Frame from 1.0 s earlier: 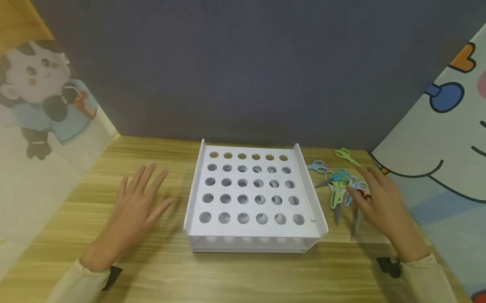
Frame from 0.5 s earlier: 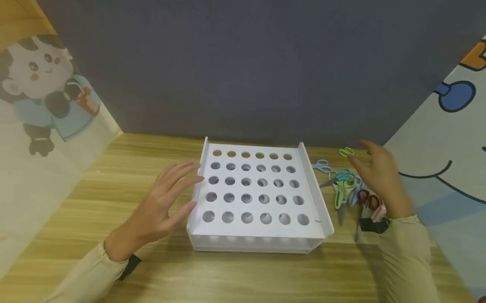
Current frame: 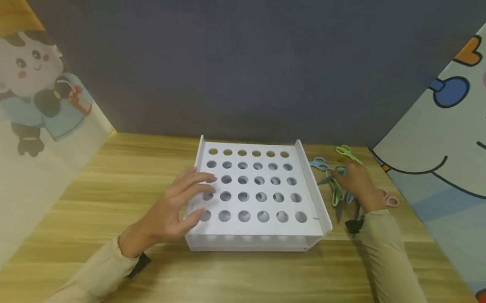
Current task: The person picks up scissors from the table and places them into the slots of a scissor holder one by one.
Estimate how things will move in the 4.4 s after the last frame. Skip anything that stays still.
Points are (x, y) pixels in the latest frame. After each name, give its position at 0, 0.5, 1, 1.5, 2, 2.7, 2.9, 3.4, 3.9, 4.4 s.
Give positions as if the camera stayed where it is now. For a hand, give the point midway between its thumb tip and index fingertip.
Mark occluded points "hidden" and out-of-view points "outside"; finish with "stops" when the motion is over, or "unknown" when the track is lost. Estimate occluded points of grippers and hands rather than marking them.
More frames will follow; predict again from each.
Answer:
teal-handled scissors: (333, 176) (332, 176) (335, 174) (336, 171) (330, 166) (331, 146) (327, 139) (309, 131) (295, 141) (288, 150)
right hand: (339, 165) (336, 171) (342, 168) (343, 164) (336, 158) (341, 135) (340, 127) (320, 120) (302, 131) (292, 142)

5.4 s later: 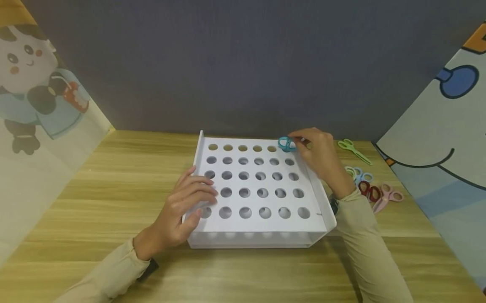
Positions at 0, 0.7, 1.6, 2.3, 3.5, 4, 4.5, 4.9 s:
light green scissors: (341, 184) (341, 184) (341, 184) (339, 187) (338, 186) (337, 184) (337, 178) (334, 170)
right hand: (295, 138) (311, 137) (333, 150) (339, 170) (344, 169) (347, 174) (347, 169) (342, 156)

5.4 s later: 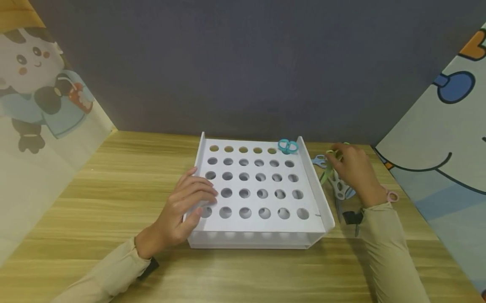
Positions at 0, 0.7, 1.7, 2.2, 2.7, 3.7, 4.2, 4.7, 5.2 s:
light green scissors: (330, 167) (326, 160) (328, 142) (297, 136) (271, 130) (259, 142) (258, 148) stops
right hand: (333, 152) (331, 148) (341, 126) (305, 119) (277, 115) (262, 133) (267, 138) (279, 142) (303, 142)

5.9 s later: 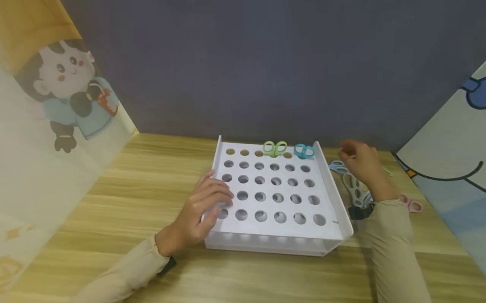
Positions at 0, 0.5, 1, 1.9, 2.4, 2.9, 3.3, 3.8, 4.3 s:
light blue scissors: (342, 169) (342, 169) (340, 171) (339, 175) (342, 162) (344, 158) (346, 152) (348, 143) (341, 140)
right hand: (345, 149) (340, 159) (343, 172) (346, 178) (347, 162) (351, 148) (351, 140) (351, 131) (348, 133)

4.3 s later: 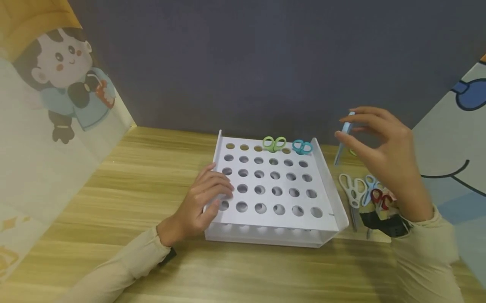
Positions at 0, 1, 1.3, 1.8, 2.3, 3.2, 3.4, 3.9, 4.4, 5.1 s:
light blue scissors: (343, 136) (277, 131) (263, 131) (248, 130) (245, 137) (247, 143) stops
right hand: (346, 131) (278, 129) (262, 125) (244, 122) (241, 135) (247, 142) (253, 140) (282, 139) (306, 150) (338, 164)

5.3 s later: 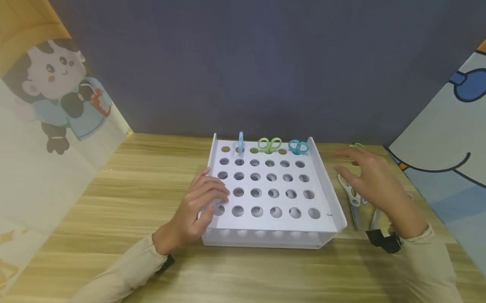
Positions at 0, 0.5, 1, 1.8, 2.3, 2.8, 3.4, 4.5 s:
white-handled scissors: (354, 199) (354, 199) (354, 199) (352, 201) (348, 203) (349, 196) (352, 182) (373, 146)
right hand: (339, 162) (350, 166) (351, 179) (344, 180) (340, 180) (347, 169) (360, 158) (388, 133)

